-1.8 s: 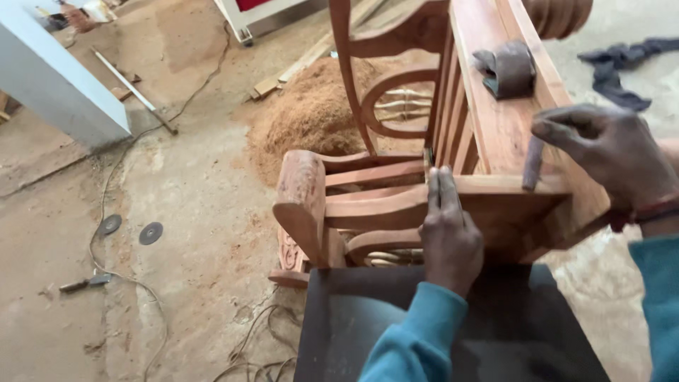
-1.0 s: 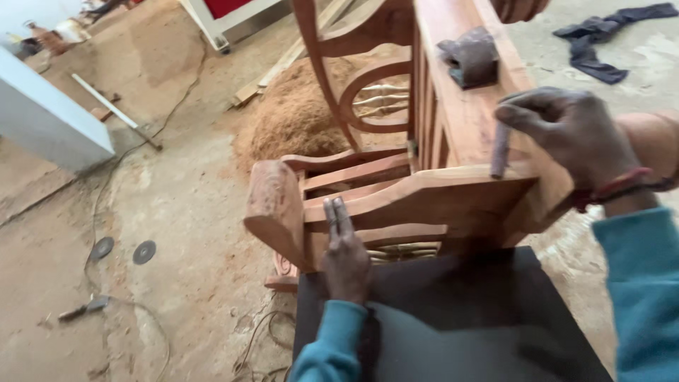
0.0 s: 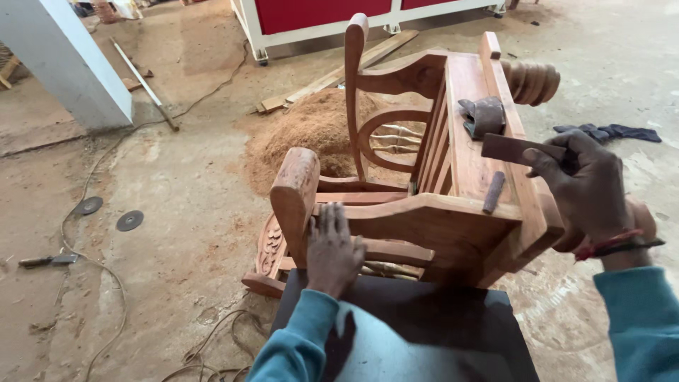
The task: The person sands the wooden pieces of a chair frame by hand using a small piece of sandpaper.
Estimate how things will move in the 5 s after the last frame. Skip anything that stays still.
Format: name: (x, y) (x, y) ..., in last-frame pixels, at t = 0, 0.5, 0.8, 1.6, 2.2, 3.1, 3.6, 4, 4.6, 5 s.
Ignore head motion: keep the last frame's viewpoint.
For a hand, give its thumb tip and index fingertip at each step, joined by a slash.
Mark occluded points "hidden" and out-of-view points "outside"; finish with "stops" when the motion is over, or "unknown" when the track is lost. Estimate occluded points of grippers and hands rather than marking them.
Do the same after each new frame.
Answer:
narrow rolled sandpaper stick: (493, 192) (493, 192) (493, 192) (437, 162) (395, 179) (400, 180) (407, 177) (407, 177) (411, 181) (411, 183)
flat folded sandpaper strip: (520, 151) (520, 163) (526, 162) (547, 156) (451, 197) (443, 189) (430, 194) (457, 190) (440, 200) (434, 202)
left hand: (362, 234)/(340, 201) (421, 242)/(392, 197) (465, 230)/(446, 187) (417, 174)/(409, 174) (389, 193)/(385, 197) stops
right hand: (532, 158)/(545, 155) (525, 156)/(541, 161) (529, 159)/(550, 159) (548, 159)/(567, 161) (455, 237)/(449, 189) (451, 238)/(442, 191) (447, 241)/(438, 195) (467, 236)/(456, 192) (454, 243)/(454, 201) (448, 242)/(445, 199)

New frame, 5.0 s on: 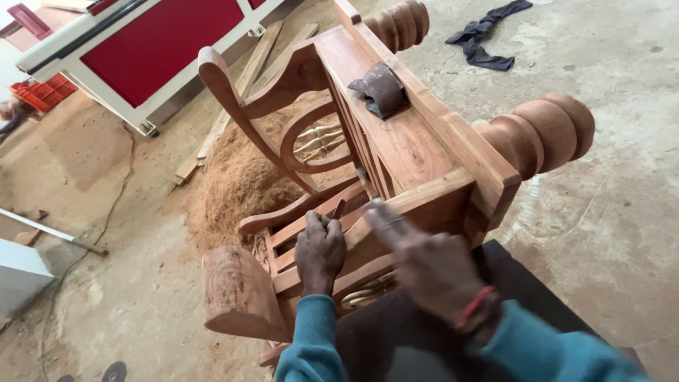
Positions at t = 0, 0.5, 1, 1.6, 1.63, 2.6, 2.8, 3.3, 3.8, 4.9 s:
flat folded sandpaper strip: (373, 210) (452, 182) (391, 197) (408, 186) (407, 184) (396, 171) hidden hidden hidden hidden
right hand: (410, 242)/(382, 201) (471, 214)/(444, 170) (408, 239)/(391, 195) (418, 215)/(412, 180) (420, 218)/(411, 180) (426, 205)/(400, 173) (418, 194)/(396, 165) (442, 201)/(413, 161) (445, 197)/(427, 159) (435, 223)/(423, 181)

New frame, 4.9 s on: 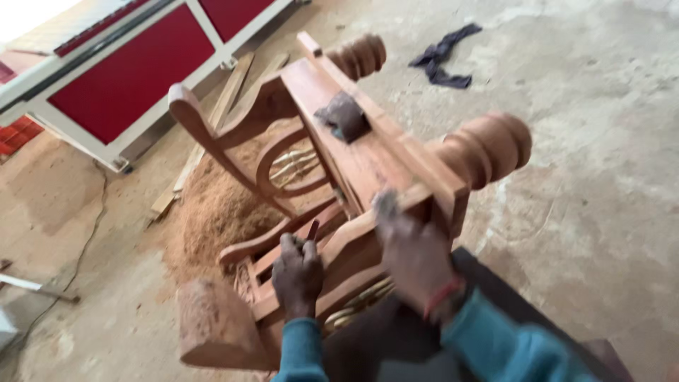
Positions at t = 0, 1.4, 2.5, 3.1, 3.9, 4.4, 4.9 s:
narrow rolled sandpaper stick: (312, 231) (311, 233) (311, 226) (374, 164) stops
flat folded sandpaper strip: hidden (389, 210) (356, 221) (418, 197) hidden hidden hidden
left hand: (308, 242)/(302, 247) (304, 247)/(299, 251) (306, 242)/(303, 242) (363, 160)/(355, 161) (321, 268)/(348, 230) (362, 256)/(378, 216) (409, 226)/(405, 190)
right hand: (401, 238)/(387, 199) (415, 233)/(383, 200) (381, 251)/(353, 214) (420, 207)/(412, 176) (405, 161)/(391, 147) (421, 149)/(403, 140) (429, 140)/(416, 131)

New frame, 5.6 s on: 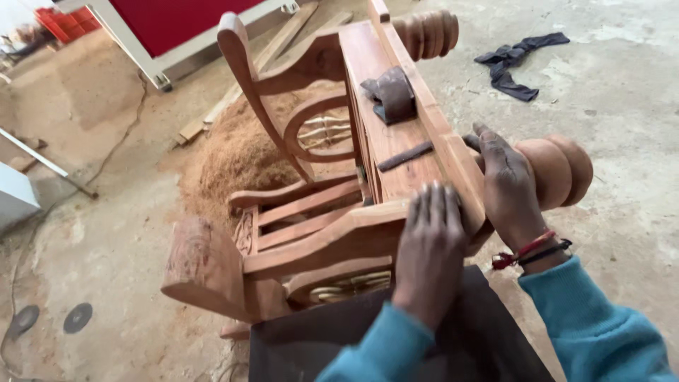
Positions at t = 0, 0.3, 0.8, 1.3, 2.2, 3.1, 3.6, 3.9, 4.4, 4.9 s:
left hand: (452, 220)/(443, 181) (446, 223)/(439, 184) (453, 224)/(446, 186) (452, 218)/(445, 179) (445, 231)/(436, 192) (443, 225)/(443, 184) (437, 243)/(443, 205) (431, 241)/(426, 204) (439, 249)/(443, 207) (414, 251)/(418, 213)
right hand: (489, 138)/(473, 130) (480, 153)/(476, 125) (482, 150)/(480, 123) (489, 141)/(476, 127) (491, 143)/(479, 129) (466, 154)/(474, 132) (461, 159)/(469, 141) (457, 157)/(466, 144) (457, 155)/(466, 146) (464, 162)/(460, 149)

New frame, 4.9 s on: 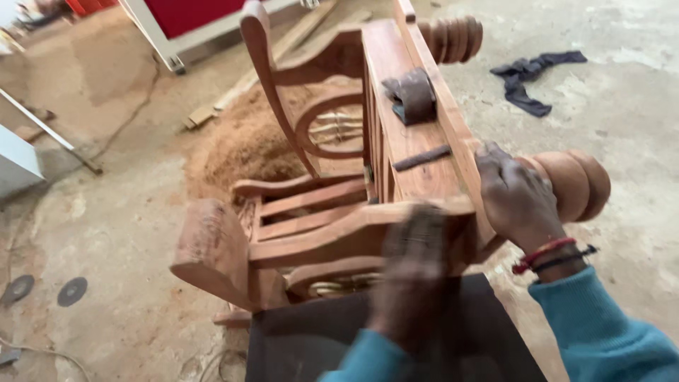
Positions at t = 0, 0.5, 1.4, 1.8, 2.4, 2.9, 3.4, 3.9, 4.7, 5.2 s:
flat folded sandpaper strip: hidden hidden hidden hidden hidden (477, 252) (481, 261) (423, 206) (395, 209) (349, 210)
left hand: (427, 249)/(434, 210) (403, 248)/(409, 210) (424, 252)/(429, 213) (457, 243)/(461, 200) (422, 286)/(430, 228) (486, 331)/(481, 272) (465, 249)/(476, 206) (371, 234)/(341, 220) (354, 247)/(332, 226) (350, 246)/(331, 224)
right hand: (484, 161)/(480, 149) (486, 146)/(491, 144) (494, 140)/(490, 143) (492, 133)/(492, 135) (518, 219)/(515, 191) (493, 265)/(475, 241) (490, 275)/(486, 264) (439, 240)/(428, 204) (402, 257)/(387, 204) (377, 249)/(347, 209)

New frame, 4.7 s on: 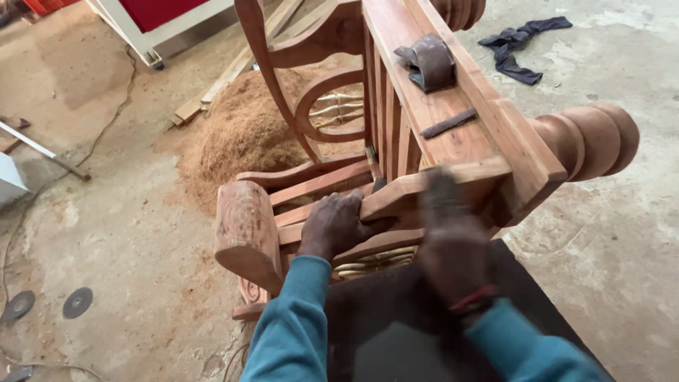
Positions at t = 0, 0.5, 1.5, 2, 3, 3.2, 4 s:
flat folded sandpaper strip: (437, 183) (392, 185) (490, 187) (461, 188) (488, 186) (424, 198) (418, 202)
right hand: (445, 231)/(431, 177) (421, 223)/(393, 183) (477, 222)/(482, 172) (446, 224)/(457, 178) (477, 214)/(478, 165) (421, 226)/(424, 180) (425, 233)/(426, 195)

